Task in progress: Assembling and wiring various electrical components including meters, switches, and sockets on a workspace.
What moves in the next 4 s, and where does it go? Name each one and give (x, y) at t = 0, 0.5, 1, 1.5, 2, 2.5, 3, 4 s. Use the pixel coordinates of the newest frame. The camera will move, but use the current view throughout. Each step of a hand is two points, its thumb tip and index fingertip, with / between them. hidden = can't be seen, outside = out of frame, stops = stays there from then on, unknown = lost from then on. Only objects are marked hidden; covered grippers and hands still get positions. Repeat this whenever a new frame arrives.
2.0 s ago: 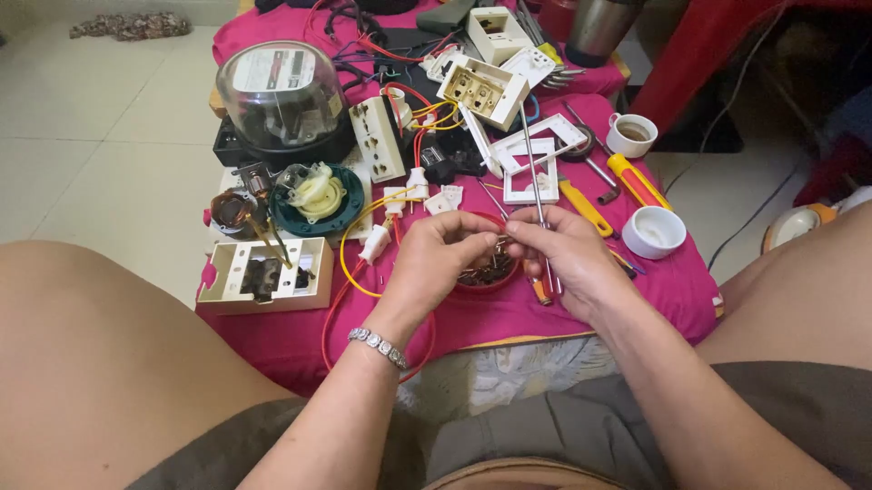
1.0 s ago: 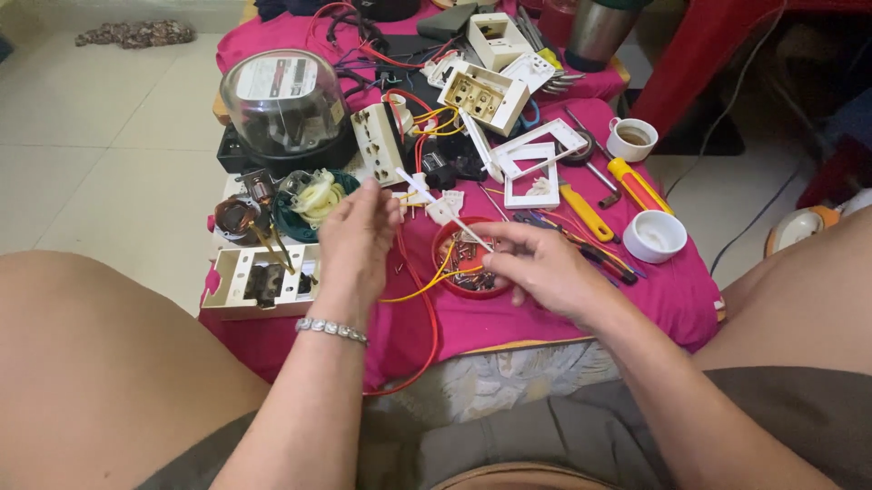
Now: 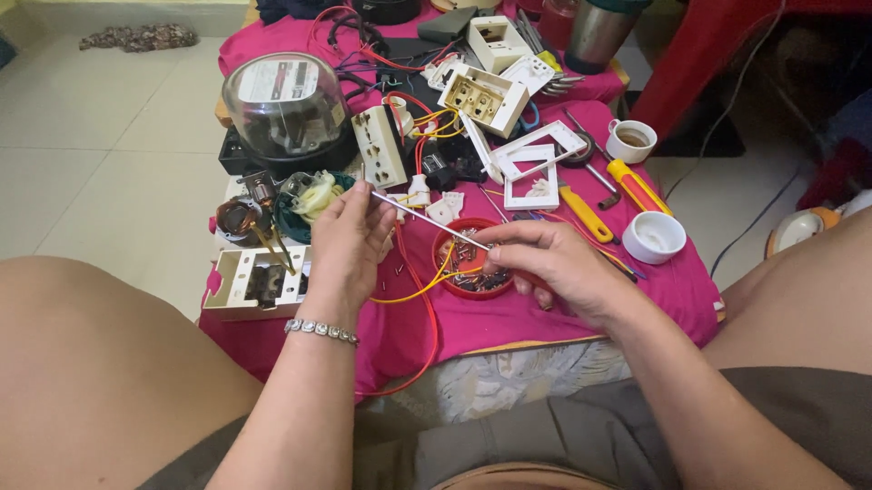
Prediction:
long red-handled screwdriver: (485, 248) (488, 246) (494, 253) (497, 263) (502, 264) stops
left hand: (358, 185)/(370, 192) (366, 182)/(374, 187) (381, 191)/(386, 196) (397, 196)/(403, 202) (410, 205)/(415, 211) (418, 210)/(423, 216) (427, 217)/(432, 224) (435, 223)/(439, 229)
right hand: (496, 258)/(479, 237) (510, 248)/(486, 236) (505, 275)/(493, 257) (504, 273)/(502, 287) (506, 272)/(500, 274) (504, 276)/(501, 276) (504, 274)/(500, 269) (507, 273)/(502, 267)

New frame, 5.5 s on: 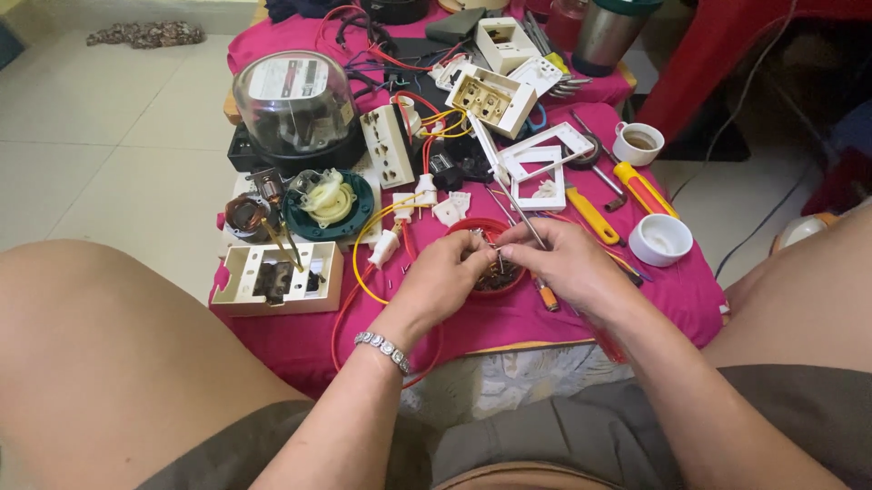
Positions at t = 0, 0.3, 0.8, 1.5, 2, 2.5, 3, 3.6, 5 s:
left hand: (492, 258)/(491, 262) (491, 260)/(491, 260) (493, 257)/(490, 262) (484, 259)/(482, 252) (454, 262)/(458, 257) (477, 274)/(478, 268) (470, 250)/(480, 239) (478, 252)/(484, 242) (480, 253)/(484, 248)
right hand: (511, 259)/(504, 241) (510, 256)/(508, 243) (510, 248)/(506, 237) (517, 244)/(513, 238) (519, 247)/(516, 240) (525, 241)/(522, 239) (526, 233)/(521, 234) (520, 234)/(517, 232) (513, 243)/(509, 236)

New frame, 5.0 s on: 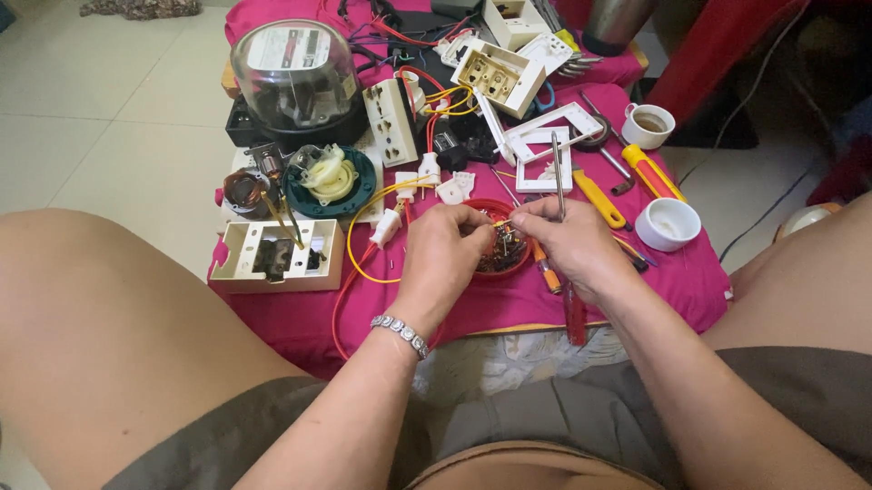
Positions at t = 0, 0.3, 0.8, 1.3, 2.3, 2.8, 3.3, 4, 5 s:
long red-handled screwdriver: (565, 240) (564, 238) (564, 239) (564, 239) (557, 240) (559, 241) (544, 261) (501, 240) (532, 240)
yellow wire with brass plug pins: (375, 280) (376, 282) (378, 285) (376, 286) (375, 287) (374, 288) (380, 278) (410, 254) (389, 281)
left hand: (488, 233)/(492, 228) (490, 234)/(493, 229) (495, 239)/(495, 229) (489, 238)/(495, 227) (491, 239)/(492, 226) (486, 235)/(486, 227) (515, 223)/(516, 211) (450, 174)/(447, 162) (406, 177)/(403, 177)
right hand: (521, 224)/(517, 217) (520, 226)/(518, 217) (514, 223)/(512, 214) (516, 226)/(514, 217) (514, 234)/(509, 224) (509, 223)/(507, 212) (510, 231)/(509, 240) (495, 275)/(487, 234) (542, 269)/(528, 233)

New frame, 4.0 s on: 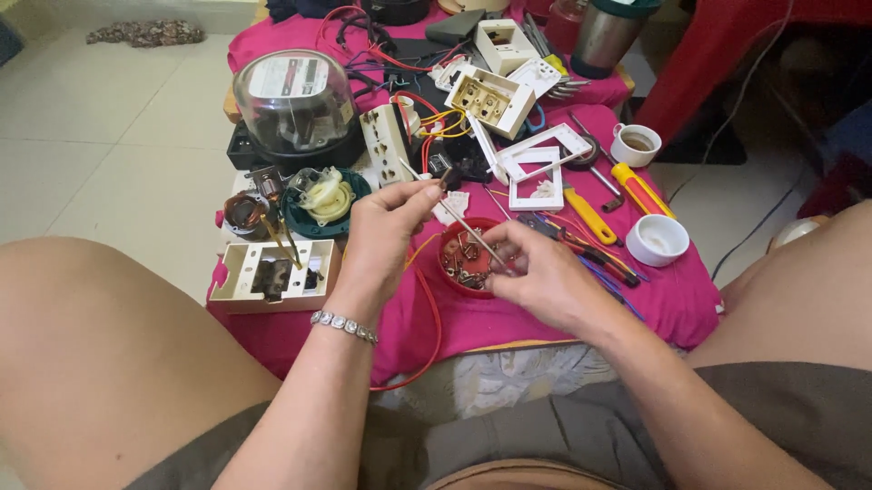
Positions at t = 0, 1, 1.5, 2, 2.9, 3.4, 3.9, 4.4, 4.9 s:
long red-handled screwdriver: (493, 255) (523, 255) (525, 254) (532, 250) (537, 244) stops
yellow wire with brass plug pins: (405, 269) (384, 296) (383, 298) (384, 299) (387, 296) stops
left hand: (442, 192)/(439, 181) (400, 195)/(397, 195) (402, 197)/(400, 196) (408, 200)/(403, 200) (417, 205)/(411, 201) stops
right hand: (487, 289)/(480, 249) (532, 282)/(518, 248) (534, 276)/(521, 246) (543, 265)/(523, 244) (552, 273)/(555, 241) (565, 242)/(560, 257) (566, 242)/(560, 261) (567, 242)/(561, 249) (567, 232)/(558, 242)

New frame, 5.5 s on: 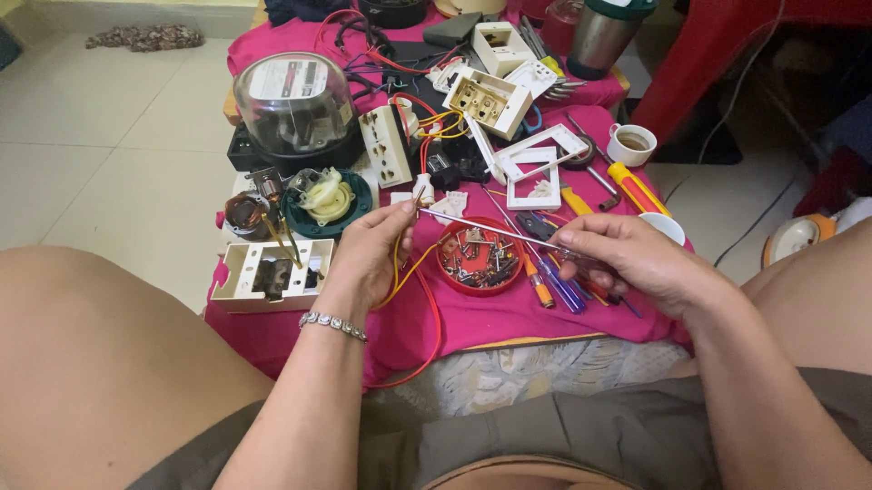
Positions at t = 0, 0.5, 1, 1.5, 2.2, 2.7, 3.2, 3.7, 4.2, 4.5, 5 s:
right hand: (563, 234)/(555, 247) (559, 259)/(554, 246) (551, 266)/(553, 247) (558, 240)/(554, 268) (559, 237)/(546, 247) (555, 254)/(550, 256) (553, 254)/(551, 244) (555, 237)/(549, 249) (545, 260)/(528, 254) (556, 251)/(540, 255) (555, 257)/(545, 250)

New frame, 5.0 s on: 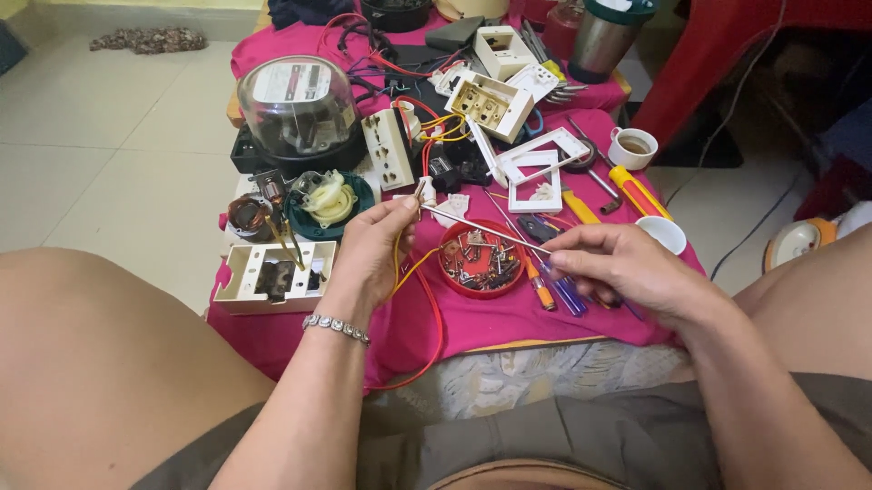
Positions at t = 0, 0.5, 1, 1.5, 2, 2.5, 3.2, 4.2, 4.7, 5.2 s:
long red-handled screwdriver: (538, 249) (536, 255) (532, 256) (530, 260) (560, 244) (571, 243) (563, 241) (557, 235) stops
yellow wire with brass plug pins: (391, 294) (392, 292) (392, 293) (395, 291) (394, 300) (398, 290) (395, 284) (411, 279) (424, 317) (448, 316)
white plug housing half: (458, 203) (458, 203) (458, 203) (458, 203) (458, 203) (458, 203) (458, 203) (464, 182) (471, 212) (468, 234)
left hand: (417, 202)/(416, 202) (416, 200)/(416, 201) (412, 200)/(412, 199) (410, 200)/(412, 198) (399, 198)/(402, 200) (387, 185)/(396, 185) (379, 176)/(387, 171) (384, 181)/(392, 175) (452, 196)/(459, 188) (447, 200)/(448, 190)
right hand: (556, 259)/(546, 252) (565, 246)/(544, 254) (541, 270)/(529, 255) (546, 260)/(525, 259) (561, 228)/(553, 229) (562, 252)/(561, 230) (552, 240)/(553, 218) (462, 189)/(468, 202) (462, 200)/(471, 191) (450, 261)/(464, 238)

